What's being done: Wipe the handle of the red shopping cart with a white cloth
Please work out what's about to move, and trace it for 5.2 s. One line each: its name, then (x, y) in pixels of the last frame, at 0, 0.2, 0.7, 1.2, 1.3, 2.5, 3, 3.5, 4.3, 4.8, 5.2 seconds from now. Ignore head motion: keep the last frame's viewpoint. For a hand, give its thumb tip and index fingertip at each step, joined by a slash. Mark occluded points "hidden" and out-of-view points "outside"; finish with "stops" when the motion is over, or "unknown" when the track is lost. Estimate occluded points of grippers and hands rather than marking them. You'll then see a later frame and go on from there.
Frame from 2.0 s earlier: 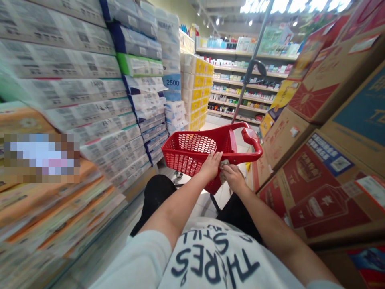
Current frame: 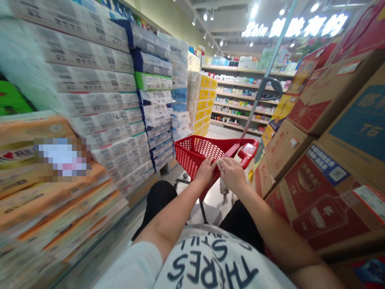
white cloth: (223, 173) (226, 170) (225, 169) (226, 170) (226, 172) (213, 169) (224, 165) (230, 162) (219, 161) (210, 158) (219, 155)
left hand: (213, 170)/(218, 160) (217, 170)/(221, 161) (219, 172)/(222, 163) (218, 169)/(221, 162) (217, 169)/(221, 163) (209, 165)/(211, 161) (220, 167)/(225, 164) (220, 167)/(224, 163) (214, 161)/(217, 163) (208, 157)/(212, 156) (212, 162)/(215, 158)
right hand: (223, 167)/(219, 164) (229, 162)/(228, 163) (228, 164)/(226, 162) (228, 165)/(226, 164) (228, 165)/(227, 165) (216, 169)/(214, 166) (230, 165)/(230, 161) (230, 167)/(227, 158) (222, 166)/(219, 156) (214, 162)/(210, 153) (224, 158)/(218, 152)

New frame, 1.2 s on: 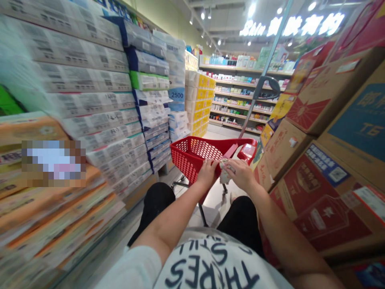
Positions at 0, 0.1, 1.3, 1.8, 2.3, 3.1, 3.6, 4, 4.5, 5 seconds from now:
white cloth: (224, 171) (225, 173) (211, 171) (223, 166) (228, 163) (217, 162) (208, 159) (218, 156) (210, 159) (210, 158)
left hand: (216, 170)/(220, 163) (216, 170)/(220, 164) (207, 166)/(210, 162) (219, 168)/(224, 165) (219, 169)/(223, 164) (213, 162)/(216, 164) (206, 158)/(210, 156) (210, 163)/(213, 159) (203, 161)/(207, 158) (195, 161)/(201, 161)
right hand: (226, 166)/(225, 165) (227, 166)/(226, 165) (215, 170)/(213, 167) (228, 166)/(229, 162) (229, 168)/(226, 159) (221, 167)/(218, 157) (213, 163)/(208, 154) (222, 159)/(217, 153) (214, 164)/(209, 156) (215, 159)/(208, 154)

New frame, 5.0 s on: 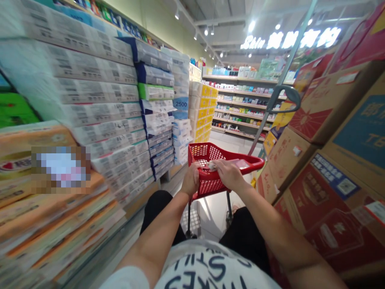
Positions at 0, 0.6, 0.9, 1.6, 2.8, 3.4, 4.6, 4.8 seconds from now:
white cloth: (212, 166) (205, 173) (208, 173) (214, 171) (206, 164) (210, 162) stops
left hand: (197, 170)/(204, 169) (197, 169)/(203, 170) (196, 170)/(203, 170) (213, 171)/(210, 176) (195, 166)/(197, 171) (201, 168)/(203, 171) (207, 157)/(205, 157) (213, 165)/(212, 157)
right hand: (218, 167)/(211, 162) (214, 180)/(205, 173) (217, 179)/(208, 172) (218, 170)/(214, 170) (209, 167)/(207, 164) (216, 162)/(207, 160) (215, 161)/(211, 160) (213, 166)/(208, 166)

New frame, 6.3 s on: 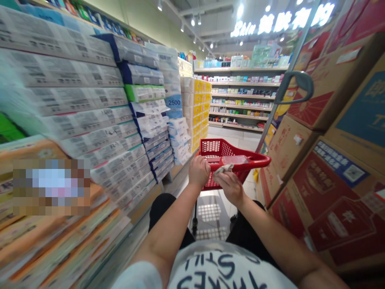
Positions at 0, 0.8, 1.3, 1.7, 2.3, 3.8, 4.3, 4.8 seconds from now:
white cloth: (223, 171) (223, 163) (209, 166) (207, 162) hidden hidden hidden hidden
right hand: (220, 181)/(213, 177) (216, 176)/(207, 170) (213, 173)/(207, 164) (211, 171)/(206, 163) (209, 170)/(204, 163) (209, 169)/(205, 164) (208, 169)/(205, 165) (209, 171)/(206, 158)

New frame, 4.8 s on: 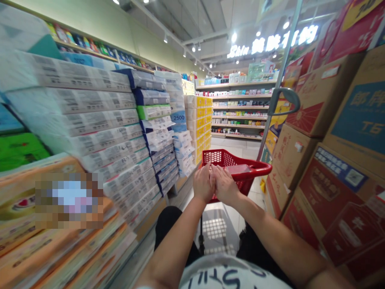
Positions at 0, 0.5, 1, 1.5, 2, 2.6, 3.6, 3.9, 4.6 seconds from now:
white cloth: hidden (222, 176) (222, 177) (221, 169) (220, 174) (214, 172) stops
left hand: (213, 175)/(213, 165) (225, 178)/(220, 170) (216, 178)/(218, 171) (219, 172)/(216, 174) (213, 176)/(216, 167) (212, 174)/(211, 167) stops
right hand: (215, 181)/(211, 168) (227, 165)/(227, 167) (226, 167)/(227, 169) (227, 167)/(227, 169) (227, 166)/(227, 169) (228, 167)/(226, 165) (229, 174)/(226, 167) stops

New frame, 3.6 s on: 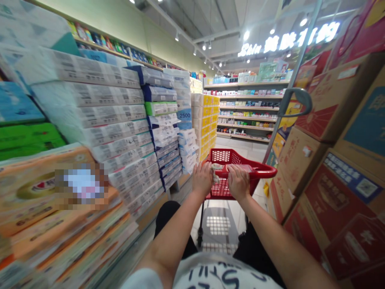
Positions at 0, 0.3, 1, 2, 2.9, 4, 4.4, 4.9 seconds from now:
white cloth: (215, 171) (215, 171) (216, 171) (220, 173) (216, 173) (225, 172) (228, 176) (223, 177)
left hand: (214, 173)/(214, 164) (212, 173)/(214, 163) (213, 172)/(214, 164) (213, 173)/(216, 165) (213, 170)/(214, 164) (221, 171)/(222, 167) (223, 172)/(222, 166) (224, 169)/(224, 165)

